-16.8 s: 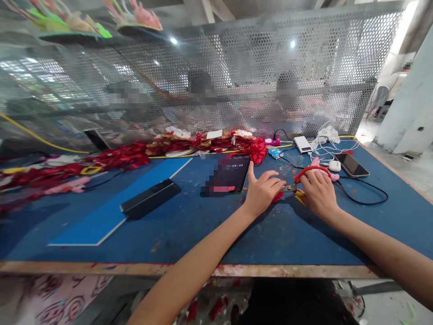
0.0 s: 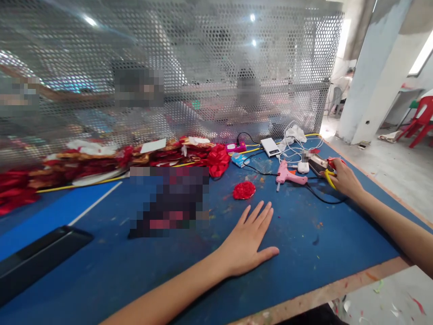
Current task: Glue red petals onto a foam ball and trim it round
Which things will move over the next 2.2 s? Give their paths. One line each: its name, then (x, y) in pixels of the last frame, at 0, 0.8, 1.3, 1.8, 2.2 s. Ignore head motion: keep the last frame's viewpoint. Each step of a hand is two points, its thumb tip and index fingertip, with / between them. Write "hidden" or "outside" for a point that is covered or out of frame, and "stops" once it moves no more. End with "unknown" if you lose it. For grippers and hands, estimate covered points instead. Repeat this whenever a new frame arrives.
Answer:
scissors with red and yellow handles: (324, 171) (340, 161) (342, 164) (338, 164) (339, 165)
left hand: (277, 251)/(275, 212) outside (248, 237)/(244, 212) (339, 275)/(319, 218) outside
right hand: (320, 171)/(326, 166) (334, 162)/(341, 163) (339, 167)/(345, 165) stops

